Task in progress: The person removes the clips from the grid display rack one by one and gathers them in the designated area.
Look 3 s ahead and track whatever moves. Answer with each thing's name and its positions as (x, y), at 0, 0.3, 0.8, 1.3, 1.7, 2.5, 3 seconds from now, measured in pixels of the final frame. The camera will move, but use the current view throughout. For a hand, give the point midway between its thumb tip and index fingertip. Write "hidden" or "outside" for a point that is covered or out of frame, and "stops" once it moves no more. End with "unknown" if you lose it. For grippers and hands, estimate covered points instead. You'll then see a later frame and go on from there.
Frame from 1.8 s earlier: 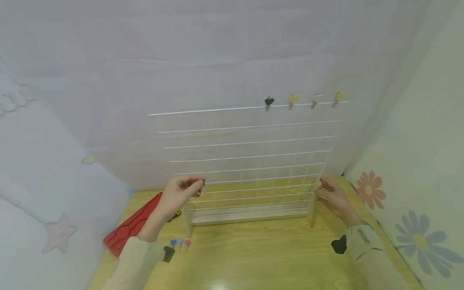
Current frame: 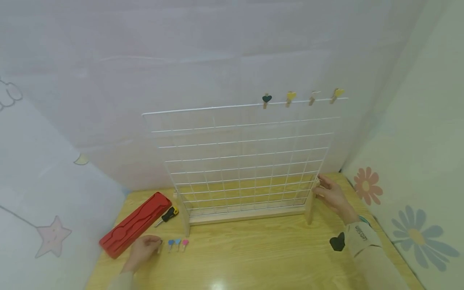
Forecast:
left hand: (155, 242) (156, 241) (157, 241) (157, 241) (155, 233) (183, 194) (218, 149)

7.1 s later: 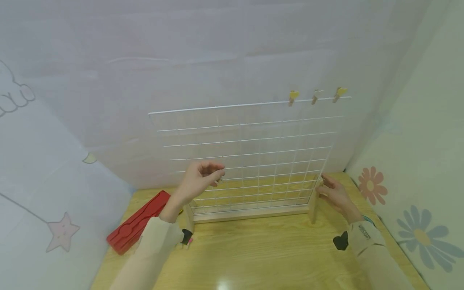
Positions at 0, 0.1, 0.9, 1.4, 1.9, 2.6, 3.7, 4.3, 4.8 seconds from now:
dark green heart clip: (220, 176) (217, 185) (191, 230) (185, 243) (184, 253) stops
left hand: (218, 173) (215, 180) (188, 223) (181, 240) (176, 250) (177, 252) (169, 240) (197, 202) (212, 180)

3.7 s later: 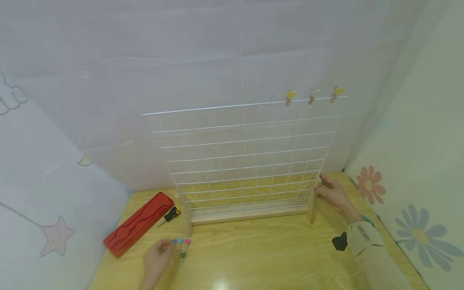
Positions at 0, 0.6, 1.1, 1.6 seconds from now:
left hand: (167, 242) (194, 204) (209, 181) (231, 144)

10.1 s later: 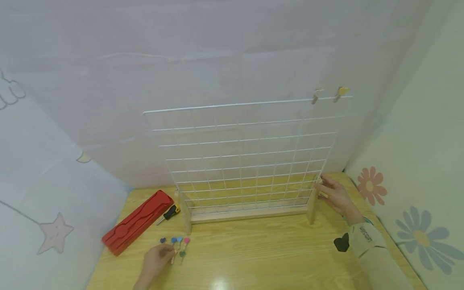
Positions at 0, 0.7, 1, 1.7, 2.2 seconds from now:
left hand: (168, 251) (161, 244) (173, 230) (218, 194) (248, 167)

